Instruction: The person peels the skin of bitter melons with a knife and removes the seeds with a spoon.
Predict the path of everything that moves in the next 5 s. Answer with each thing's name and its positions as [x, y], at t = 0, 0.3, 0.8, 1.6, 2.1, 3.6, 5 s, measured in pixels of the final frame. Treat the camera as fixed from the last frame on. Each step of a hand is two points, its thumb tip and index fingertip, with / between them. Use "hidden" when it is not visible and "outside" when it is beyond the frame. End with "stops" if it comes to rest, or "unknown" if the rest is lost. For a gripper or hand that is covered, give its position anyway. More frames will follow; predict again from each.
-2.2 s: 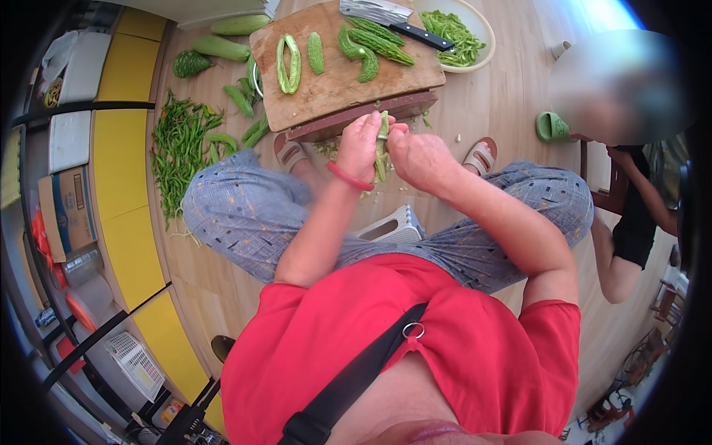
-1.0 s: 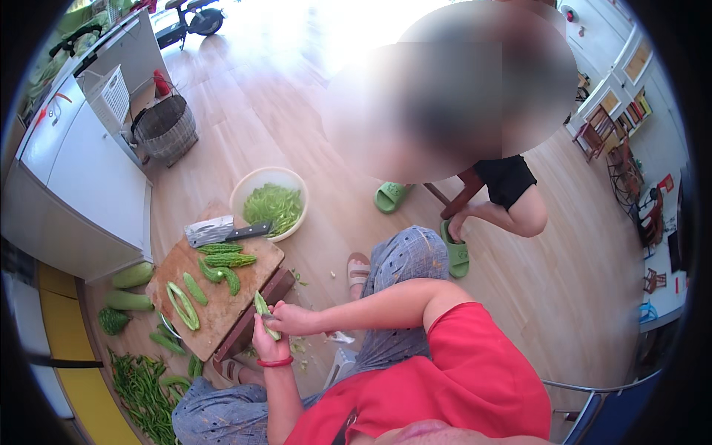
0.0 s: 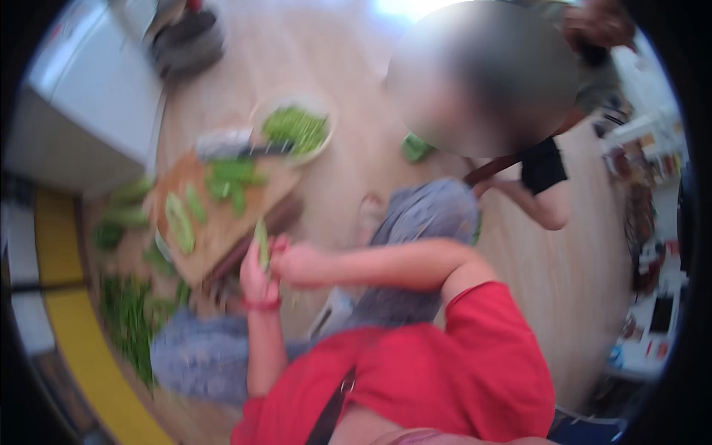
metal spoon: [273, 249] [273, 248] [275, 235] [280, 272] [283, 280] [279, 218] [427, 145]
straight bitter melon half: [263, 247] [263, 251] [267, 247] [272, 259] [245, 250] [203, 211] [203, 211]
curved bitter melon half: [216, 186] [216, 186] [216, 186] [216, 186] [216, 186] [239, 207] [273, 242]
left hand: [259, 242]/[275, 239] [255, 244]/[269, 238] [255, 244]/[269, 235] [262, 250]/[283, 249] [234, 246]/[248, 242] [231, 219]/[237, 205] [250, 228]/[272, 226]
right hand: [289, 272]/[288, 269] [284, 256]/[287, 248] [284, 246]/[291, 242] [298, 273]/[300, 272] [295, 279]/[300, 275] [285, 226]/[293, 222] [443, 81]/[426, 90]

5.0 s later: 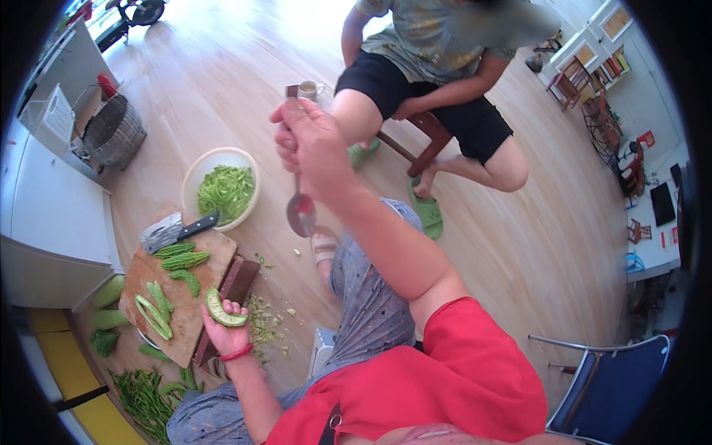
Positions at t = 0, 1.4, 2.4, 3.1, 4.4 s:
metal spoon: [298, 178] [227, 303] [225, 297] hidden [226, 314]
curved bitter melon half: [221, 313] [225, 319] [222, 329] [229, 331] [232, 335]
left hand: [200, 304]/[217, 296] [205, 313]/[222, 298] [207, 320]/[219, 304] [215, 320]/[235, 314] [213, 324]/[232, 316]
right hand: [287, 102]/[275, 121] [237, 308]/[245, 301] [240, 310]/[243, 298] [252, 325]/[256, 322] [242, 314]/[245, 309]

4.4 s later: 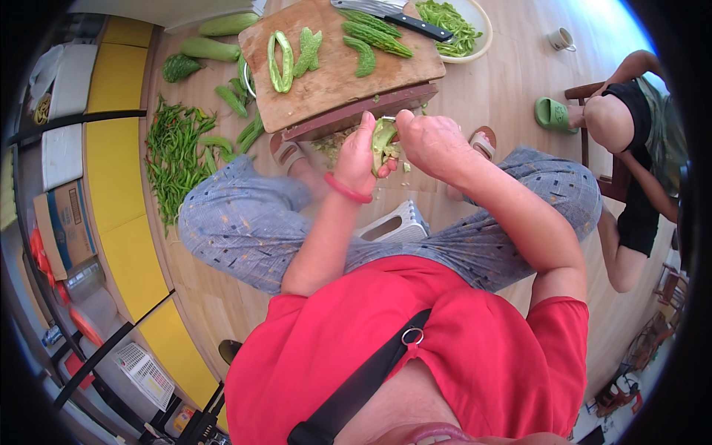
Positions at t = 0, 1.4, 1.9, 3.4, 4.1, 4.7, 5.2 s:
metal spoon: [390, 119] hidden hidden hidden [384, 130] [418, 97] [396, 115]
curved bitter melon half: [382, 142] [389, 148] [378, 144] [369, 143] [359, 136] [384, 117] [295, 41]
left hand: [365, 116]/[393, 125] [382, 124]/[398, 135] [368, 116]/[389, 127] [368, 112]/[389, 120] [353, 108]/[377, 112] [382, 129]/[386, 135] [298, 57]/[295, 58]
right hand: [409, 134]/[415, 133] [384, 185]/[404, 159] [385, 173]/[399, 161] [371, 165]/[396, 139] [382, 143]/[392, 135] [404, 107]/[411, 113] [392, 129]/[398, 127]

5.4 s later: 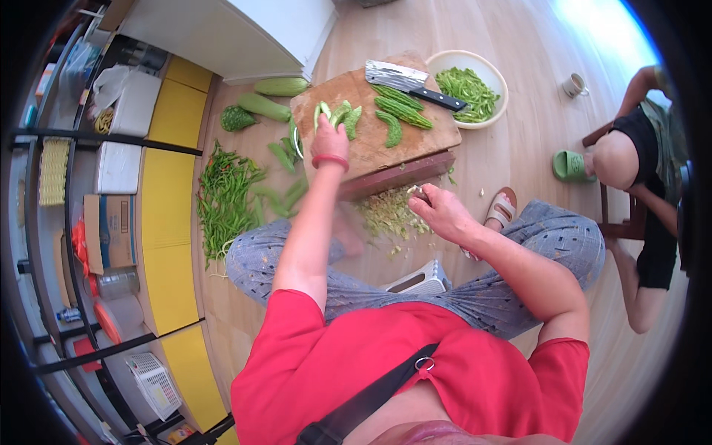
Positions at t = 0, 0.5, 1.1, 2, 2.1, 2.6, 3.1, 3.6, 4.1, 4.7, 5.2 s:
metal spoon: [419, 191] [424, 187] [436, 156] hidden hidden hidden hidden hidden hidden hidden hidden
curved bitter melon half: [393, 128] [389, 140] [416, 172] [418, 180] [419, 178] [421, 175] [421, 181] [425, 182] [428, 174] [423, 195] [416, 195]
left hand: [345, 125]/[328, 116] [385, 128]/[386, 124] [407, 158]/[419, 149] [404, 169]/[421, 169] [404, 166]/[422, 168] [408, 173]/[418, 168] [407, 174]/[421, 175] [410, 177]/[424, 174] [407, 163]/[429, 165] [409, 187]/[427, 189] [408, 184]/[428, 188]
right hand: [414, 201]/[423, 202] [429, 196]/[434, 196] [442, 171]/[447, 170] [424, 200]/[427, 203] [428, 196]/[431, 199] [428, 190]/[436, 189] [425, 206]/[427, 209] [415, 203]/[423, 196] [409, 211]/[430, 199] [406, 220]/[428, 219] [404, 220]/[426, 215]

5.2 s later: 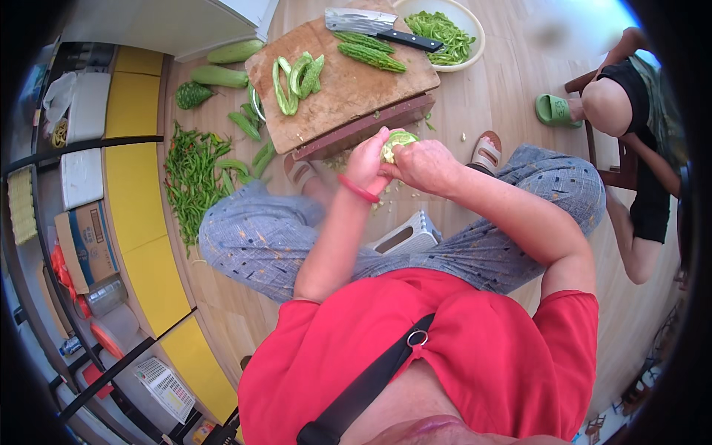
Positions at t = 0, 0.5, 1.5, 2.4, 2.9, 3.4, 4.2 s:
metal spoon: hidden [392, 131] hidden [373, 166] [377, 156] [406, 152] [403, 146]
curved bitter melon half: [395, 142] [376, 128] [379, 129] [380, 130] [380, 131] [342, 124] [291, 73]
left hand: [384, 132]/[406, 134] [365, 118]/[394, 116] [364, 119]/[388, 111] [365, 120]/[395, 111] [365, 119]/[391, 112] [333, 117]/[344, 111] [284, 99]/[284, 101]
right hand: [385, 171]/[407, 164] [384, 152]/[406, 144] [386, 140]/[406, 134] [381, 168]/[395, 159] [397, 163]/[399, 160] [411, 168]/[414, 167] [417, 153]/[418, 154]

